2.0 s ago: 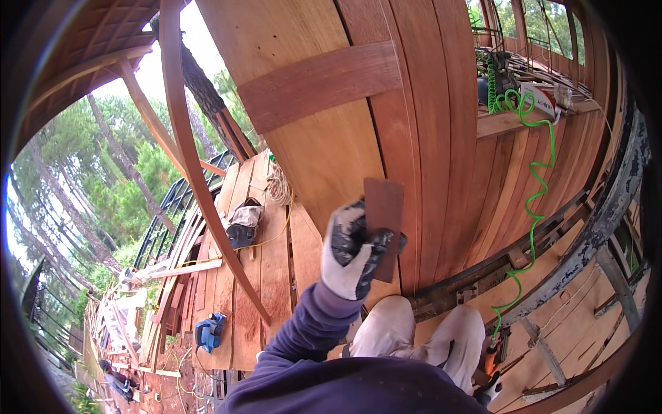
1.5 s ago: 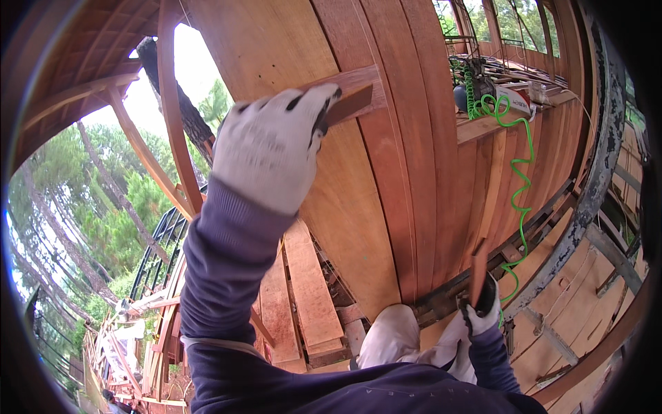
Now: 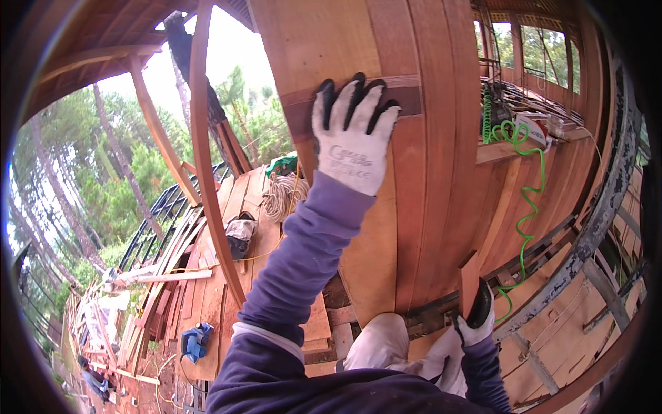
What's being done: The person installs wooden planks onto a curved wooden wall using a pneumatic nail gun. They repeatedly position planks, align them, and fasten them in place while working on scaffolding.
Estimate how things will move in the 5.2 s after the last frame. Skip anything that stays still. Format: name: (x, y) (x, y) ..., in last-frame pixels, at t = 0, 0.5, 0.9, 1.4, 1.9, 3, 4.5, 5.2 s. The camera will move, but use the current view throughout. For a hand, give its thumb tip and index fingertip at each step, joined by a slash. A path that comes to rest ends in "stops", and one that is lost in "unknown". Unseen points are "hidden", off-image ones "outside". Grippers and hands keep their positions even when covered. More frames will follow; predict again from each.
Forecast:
dark brown wood strip: (364, 106) (357, 102) (334, 111) hidden hidden hidden hidden hidden
short reddish wooden plank: (470, 285) (494, 210) (411, 120) (350, 105) (340, 106) (348, 106) (341, 102) (372, 99)
left hand: (380, 124)/(397, 107) (390, 154)/(394, 116) (397, 174)/(386, 132) (396, 181)/(384, 141) (393, 186)/(381, 144) (394, 191)/(386, 142) (367, 131)/(379, 85) (356, 120)/(368, 80)
right hand: (457, 319)/(484, 285) (491, 250)/(524, 209) (461, 158)/(435, 115) (406, 130)/(369, 107) (394, 127)/(357, 106) (396, 124)/(365, 100) (393, 129)/(372, 100) (426, 174)/(424, 151)

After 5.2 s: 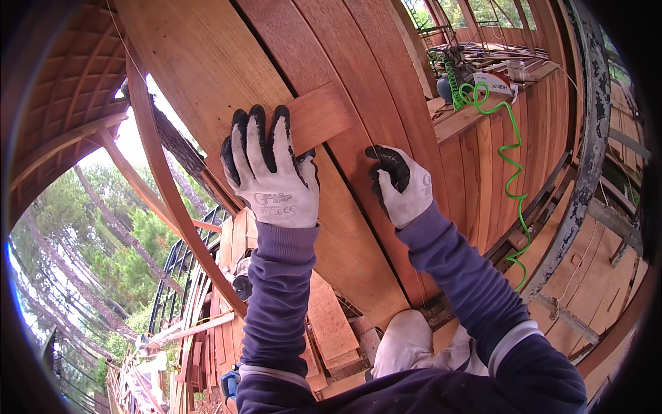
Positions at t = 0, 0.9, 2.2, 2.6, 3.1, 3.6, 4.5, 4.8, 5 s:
short reddish wooden plank: (295, 126) (265, 141) (282, 135) (263, 151) (262, 144) (278, 137) (286, 132) stops
left hand: (291, 150)/(280, 112) (327, 146)/(293, 111) (286, 270)/(269, 241) (280, 250)/(263, 215) (285, 213)/(274, 166) (301, 200)/(284, 154) (284, 166)/(281, 108) stops
right hand: (384, 175)/(374, 153) (343, 130)/(287, 98) (337, 133)/(290, 121) (303, 141)/(261, 133) (289, 160)/(255, 139) (366, 125)/(347, 84) (364, 125)/(355, 108) stops

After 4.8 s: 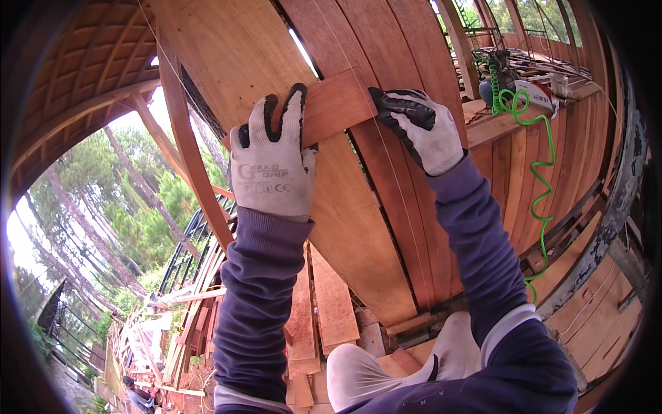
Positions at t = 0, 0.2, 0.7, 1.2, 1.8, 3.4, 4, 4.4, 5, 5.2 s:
short reddish wooden plank: (308, 116) (310, 115) (310, 114) (323, 112) (321, 115) (313, 118) (290, 120) (291, 119) (303, 117) (314, 113)
left hand: (304, 150)/(304, 91) (304, 151)/(303, 91) (302, 150)/(304, 91) (315, 149)/(311, 91) (318, 153)/(308, 93) (316, 152)/(307, 92) (320, 141)/(315, 99) (326, 137)/(316, 93) (310, 142)/(296, 86) (307, 142)/(290, 87)
right hand: (392, 116)/(384, 98) (393, 116)/(383, 98) (392, 115)/(386, 101) (402, 119)/(399, 107) (397, 117)/(391, 104) (416, 136)/(409, 114) (363, 129)/(312, 80) (370, 120)/(318, 73) (463, 139)/(490, 83) (470, 226)/(482, 197)

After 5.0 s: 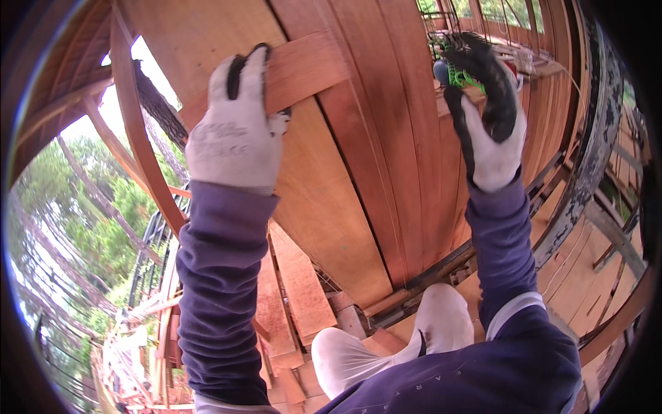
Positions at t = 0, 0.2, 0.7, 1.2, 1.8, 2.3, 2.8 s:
short reddish wooden plank: (273, 81) (284, 77) (270, 81) (279, 81) (265, 72) (267, 70) (257, 81)
left hand: (279, 109)/(268, 46) (275, 111)/(259, 48) (259, 125)/(250, 53) (283, 105)/(261, 55) (304, 88)/(285, 43) (305, 89)/(289, 43) (287, 96)/(272, 50)
right hand: (447, 101)/(473, 49) (446, 195)/(456, 165) (413, 248)/(418, 226) (383, 118)/(358, 48) (352, 75)/(296, 30) (353, 77)/(299, 30) (351, 80)/(296, 34)

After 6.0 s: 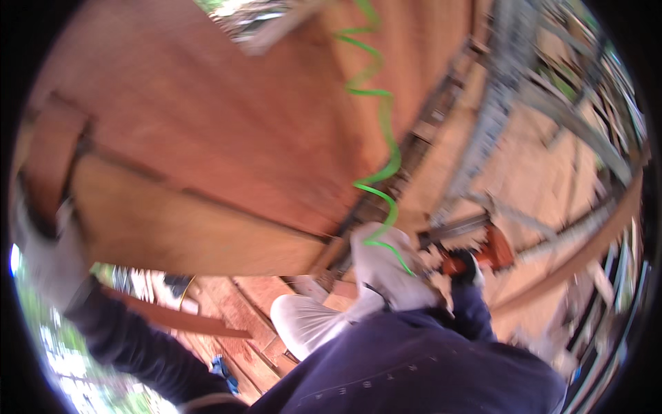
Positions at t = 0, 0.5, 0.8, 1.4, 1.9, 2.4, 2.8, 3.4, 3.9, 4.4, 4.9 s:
orange pneumatic nail gun: (484, 246) (457, 148) (368, 117) (171, 154) (181, 156) (162, 201) (147, 196) (139, 197) (162, 171) (110, 147) (149, 124)
green coiled air hose: (381, 124) (325, 25) outside hidden hidden hidden hidden hidden hidden hidden hidden
right hand: (462, 261)/(463, 255) (423, 202)/(417, 175) (370, 175)/(341, 120) (209, 222)/(176, 180) (231, 215)/(166, 144) (225, 180)/(137, 132) (211, 174)/(133, 119) (192, 173)/(119, 118) (238, 168)/(112, 114) (169, 159)/(73, 104) (217, 147)/(100, 79)

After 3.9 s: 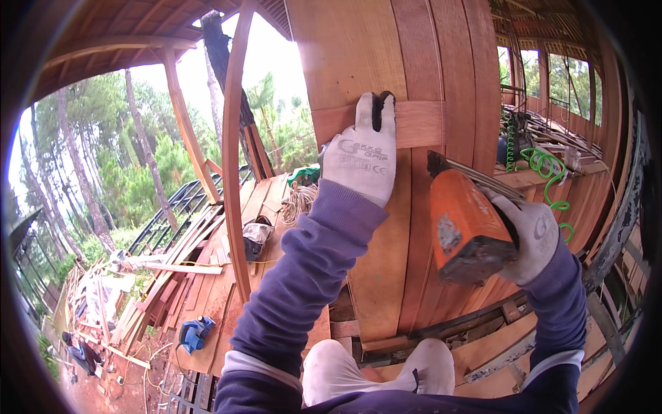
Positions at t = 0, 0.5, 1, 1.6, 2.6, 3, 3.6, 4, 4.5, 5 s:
short reddish wooden plank: (391, 124) (387, 123) (389, 125) (382, 126) (374, 119) stops
orange pneumatic nail gun: (468, 220) (463, 188) (483, 202) (462, 192) (445, 206) (420, 194) (464, 182) (490, 184) (484, 172) (489, 170)
green coiled air hose: (548, 174) (536, 161) (533, 167) (533, 163) (529, 168) (503, 172) (465, 177) (447, 180) (448, 180) (452, 177)
left hand: (379, 151)/(379, 100) (374, 141)/(378, 97) (376, 141)/(379, 95) (379, 158)/(369, 116) (390, 226)/(387, 200) (391, 341)/(393, 336) (396, 375)/(395, 371) (392, 382)/(393, 377) stops
right hand: (488, 247)/(483, 185) (475, 220)/(473, 156) (490, 234)/(490, 168) (479, 220)/(472, 155) (462, 231)/(446, 167) (441, 219)/(420, 157) (466, 204)/(455, 166) (487, 213)/(479, 167) (490, 197)/(478, 158) (498, 191)/(480, 158)

